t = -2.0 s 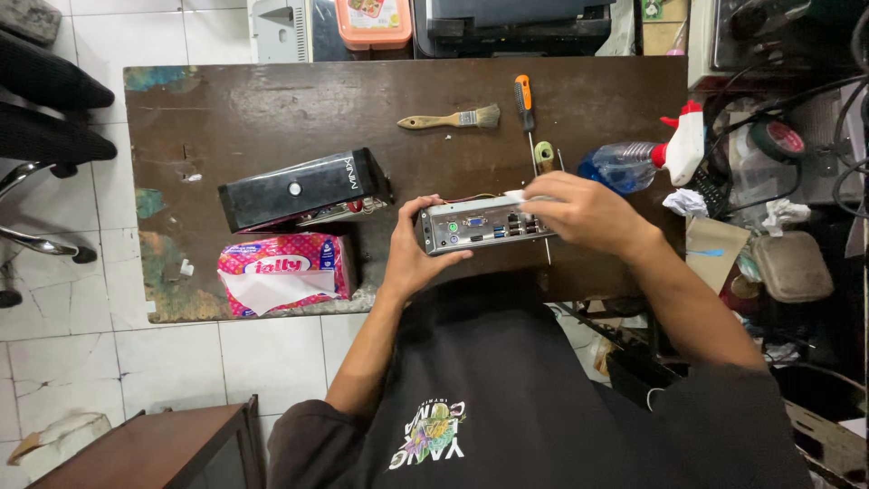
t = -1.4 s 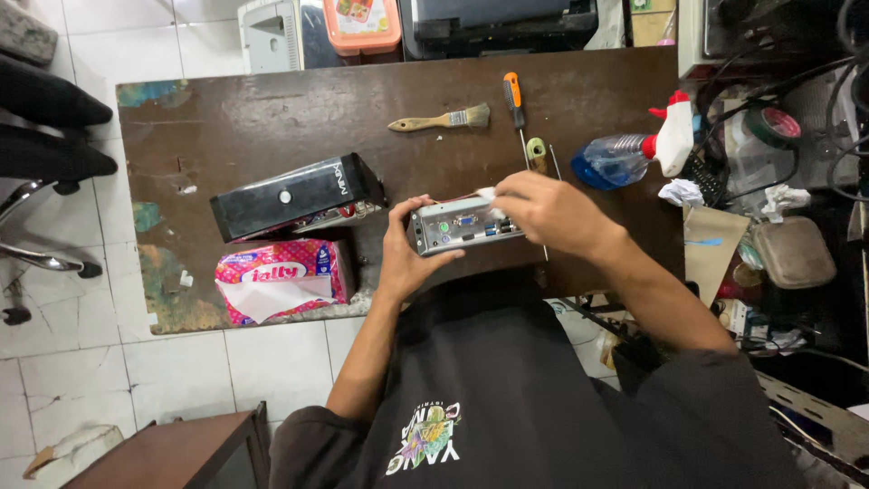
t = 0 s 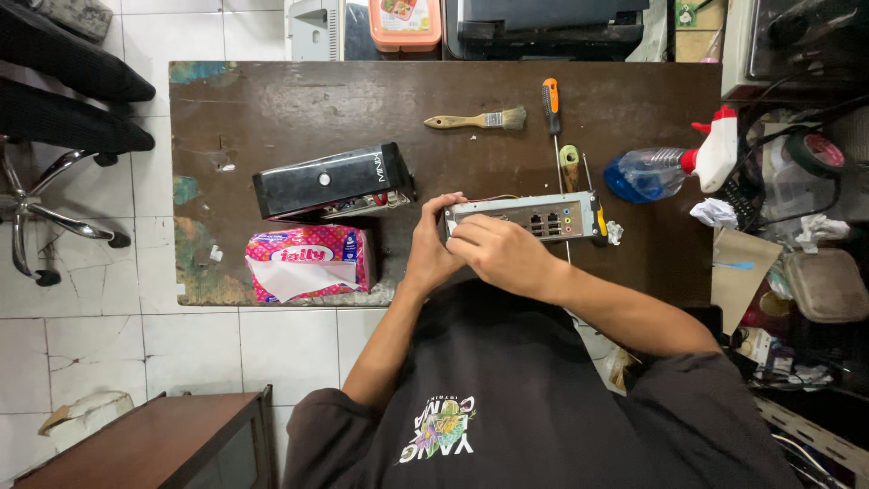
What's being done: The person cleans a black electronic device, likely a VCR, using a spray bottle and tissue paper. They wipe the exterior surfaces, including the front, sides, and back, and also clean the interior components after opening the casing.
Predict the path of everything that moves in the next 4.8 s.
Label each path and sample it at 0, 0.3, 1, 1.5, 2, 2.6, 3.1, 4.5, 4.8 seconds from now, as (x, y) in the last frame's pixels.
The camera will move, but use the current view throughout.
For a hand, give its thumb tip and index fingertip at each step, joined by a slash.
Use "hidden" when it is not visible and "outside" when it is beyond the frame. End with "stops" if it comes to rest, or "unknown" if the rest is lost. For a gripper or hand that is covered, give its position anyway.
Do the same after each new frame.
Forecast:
wad of white tissue: (452, 227) (453, 218) (493, 219) (539, 213) (588, 219) (573, 239) (595, 197) (568, 196) (464, 218)
left hand: (483, 247)/(453, 202) (485, 248)/(453, 200) (491, 255)/(453, 202) (492, 256)/(455, 203) (495, 255)/(455, 200) (494, 255)/(458, 203) (495, 255)/(458, 204) (492, 258)/(454, 202) (484, 253)/(434, 192)
right hand: (457, 248)/(457, 246) (457, 243)/(460, 241) (494, 223)/(487, 213) (542, 218)/(535, 210) (581, 219)/(575, 205) (563, 235)/(561, 227) (589, 195)/(585, 189) (560, 195)/(557, 189) (464, 222)/(454, 212)

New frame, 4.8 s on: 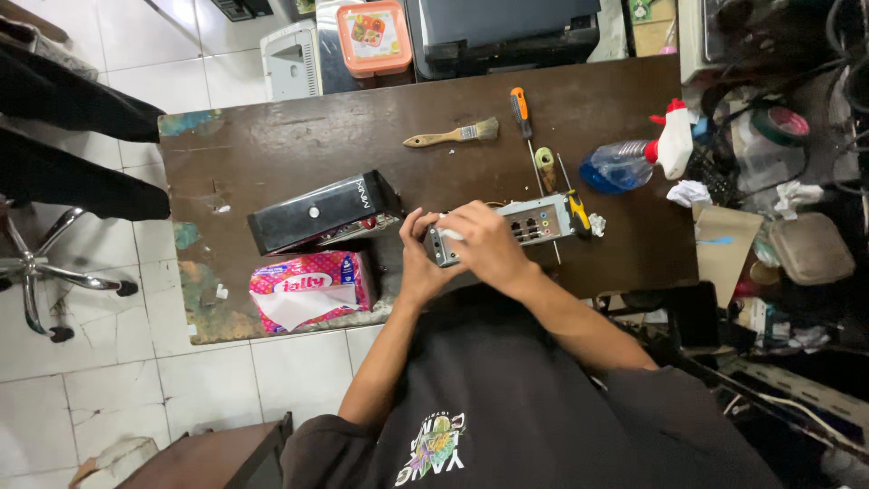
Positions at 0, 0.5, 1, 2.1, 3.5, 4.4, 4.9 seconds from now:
black MINIX mini PC case: (505, 228) (505, 224) (500, 225) (503, 228) (496, 229) (496, 245) (476, 259)
wad of white tissue: (449, 234) (444, 224) (459, 217) (444, 226) (578, 220) (552, 201) (520, 212)
left hand: (473, 263)/(419, 212) (469, 255)/(423, 202) (474, 259)/(426, 201) (470, 264)/(443, 218) (474, 260)/(440, 214) (464, 271)/(448, 231) (452, 293)/(433, 251)
right hand: (449, 238)/(439, 230) (440, 226)/(430, 217) (459, 221)/(452, 208) (436, 224)/(431, 218) (563, 211)/(566, 205) (515, 196)/(549, 209) (509, 188)/(513, 211)

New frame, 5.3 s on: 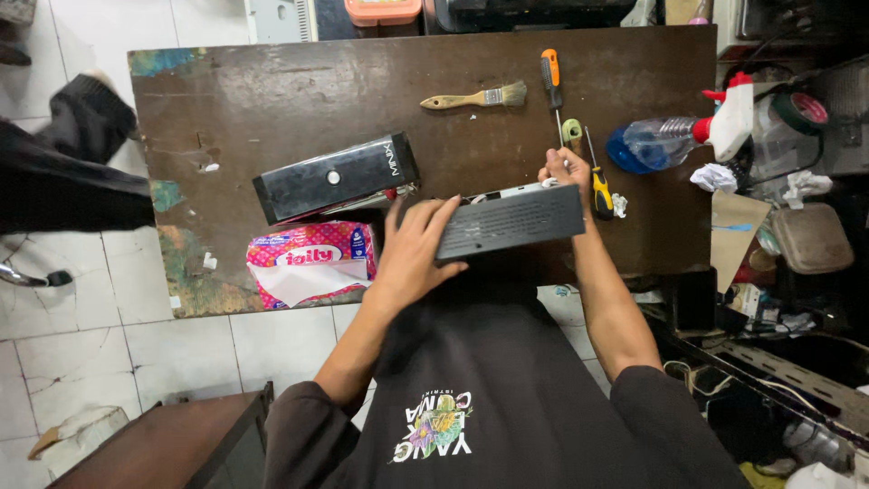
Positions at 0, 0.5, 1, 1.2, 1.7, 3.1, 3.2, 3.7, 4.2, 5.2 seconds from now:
black MINIX mini PC case: (500, 225) (523, 224) (523, 216) (529, 211) (526, 210) (525, 211) (521, 214) (521, 212) (521, 212) (544, 214)
wad of white tissue: (553, 179) (553, 177) (525, 214) (466, 208) (456, 204) (466, 222) (529, 200) (481, 234) (477, 241) hidden
left hand: (457, 271)/(457, 199) (468, 266)/(456, 218) (481, 259)/(459, 202) (476, 253)/(454, 200) (471, 255)/(462, 206) (476, 253)/(455, 208) (479, 256)/(454, 209) (477, 255)/(456, 211) (474, 254)/(456, 209) (543, 236)/(546, 167)
right hand: (549, 150)/(550, 171) (557, 152)/(557, 171) (518, 214)/(519, 207) (469, 215)/(461, 200) (457, 227)/(445, 223) (464, 243)/(457, 240) (530, 214)/(522, 212) (480, 250)/(472, 251) (478, 261)/(470, 261) (546, 199)/(541, 191)

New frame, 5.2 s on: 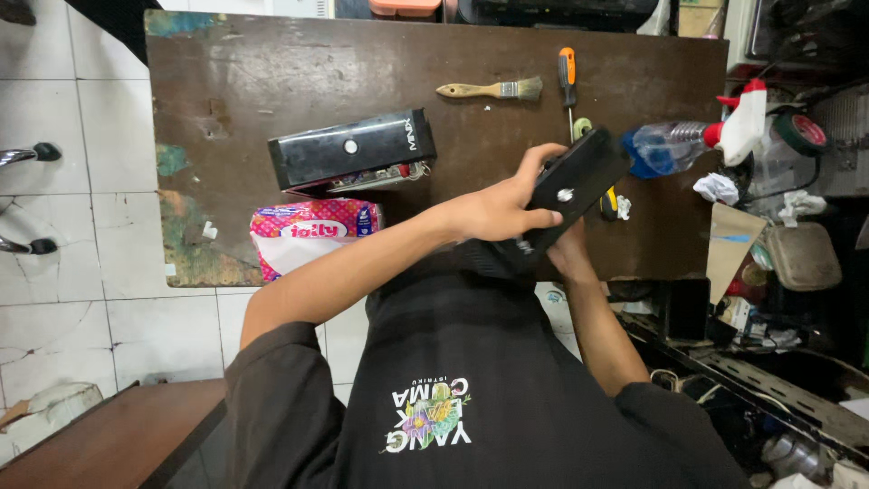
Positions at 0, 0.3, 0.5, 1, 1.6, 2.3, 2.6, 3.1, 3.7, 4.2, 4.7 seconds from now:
black MINIX mini PC case: (557, 204) (558, 211) (562, 203) (525, 202) (503, 201) (495, 200) (500, 195) (502, 199) (498, 197) (497, 195) (497, 189)
wad of white tissue: hidden hidden hidden (629, 177) (545, 155) (523, 151) (479, 206) (544, 168) (489, 225) (453, 254) hidden
left hand: (561, 218)/(568, 151) (586, 206)/(604, 162) (572, 212)/(593, 162) (506, 223)/(529, 176) (444, 206)/(480, 191) (435, 208)/(466, 200) (433, 206)/(461, 199) (440, 207)/(466, 200) (429, 206)/(462, 200) (414, 211)/(450, 192) (400, 211)/(433, 179)
right hand: (556, 193)/(552, 184) (549, 194)/(547, 184) (548, 187)/(549, 175) (629, 172)/(652, 158) (555, 166)/(545, 151) (535, 164)/(515, 157) (493, 225)/(466, 220) (556, 180)/(534, 172) (498, 241)/(475, 243) (461, 280)/(452, 274) (409, 248)/(417, 246)

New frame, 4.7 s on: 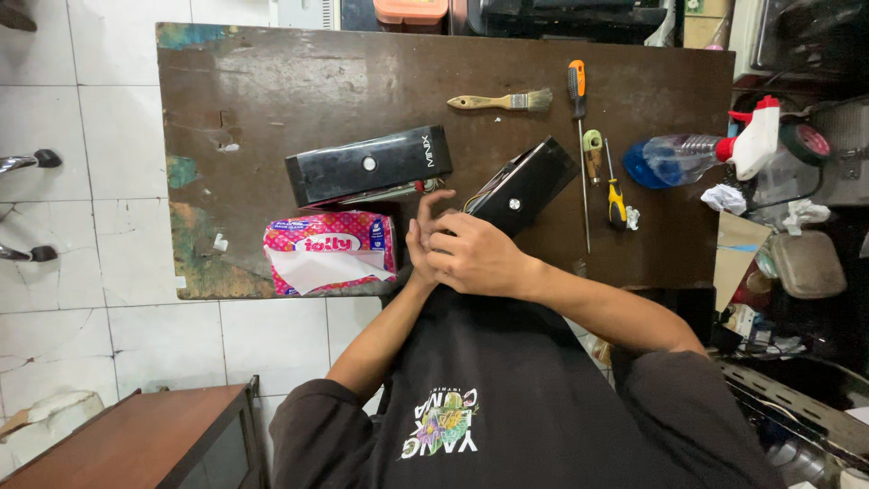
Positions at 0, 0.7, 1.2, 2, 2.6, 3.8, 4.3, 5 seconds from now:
black MINIX mini PC case: (513, 201) (517, 211) (524, 204) (521, 213) (507, 195) (529, 215) stops
wad of white tissue: hidden hidden (514, 249) (568, 180) (484, 243) (539, 229) (521, 223) (574, 154)
left hand: (416, 223)/(448, 191) (491, 251)/(495, 234) (490, 261)/(495, 235) (455, 235)/(472, 222) (480, 242)/(444, 201) (459, 243)/(462, 237) (515, 279)/(491, 217) (510, 267)/(489, 206)
right hand: (427, 262)/(434, 260) (544, 219)/(531, 217) (508, 253)/(508, 228) (566, 187)/(561, 187) (482, 262)/(478, 267) (538, 240)/(539, 239) (530, 234)/(515, 235) (573, 163)/(572, 160)

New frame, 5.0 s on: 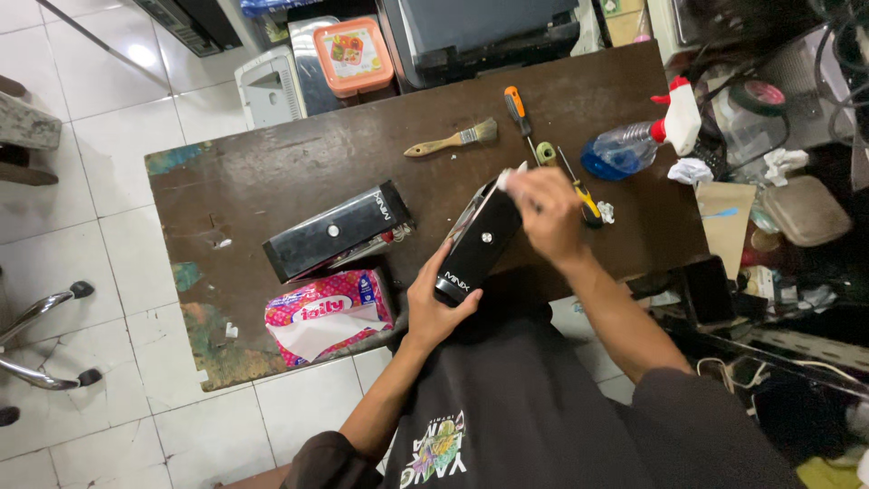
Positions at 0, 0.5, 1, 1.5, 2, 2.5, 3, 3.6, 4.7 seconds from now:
black MINIX mini PC case: (483, 238) (478, 236) (479, 234) (483, 234) (472, 231) (470, 233) (472, 235) (481, 234) (489, 262)
wad of white tissue: (509, 178) (470, 213) (457, 260) (460, 263) (474, 237) (493, 224) (469, 274) (451, 283) (495, 241)
left hand: (482, 292)/(448, 242) (477, 287)/(444, 241) (475, 290)/(437, 242) (480, 296)/(430, 247) (464, 285)/(427, 245) (457, 279)/(419, 240) (419, 282)/(420, 242) (422, 266)/(432, 250) (427, 257)/(445, 253)
right hand: (510, 185)/(508, 184) (478, 217)/(468, 219) (460, 278)/(452, 279) (465, 274)/(455, 276) (473, 251)/(467, 254) (503, 236)/(487, 233) (473, 288)/(462, 287) (449, 294)/(448, 288) (487, 254)/(489, 251)

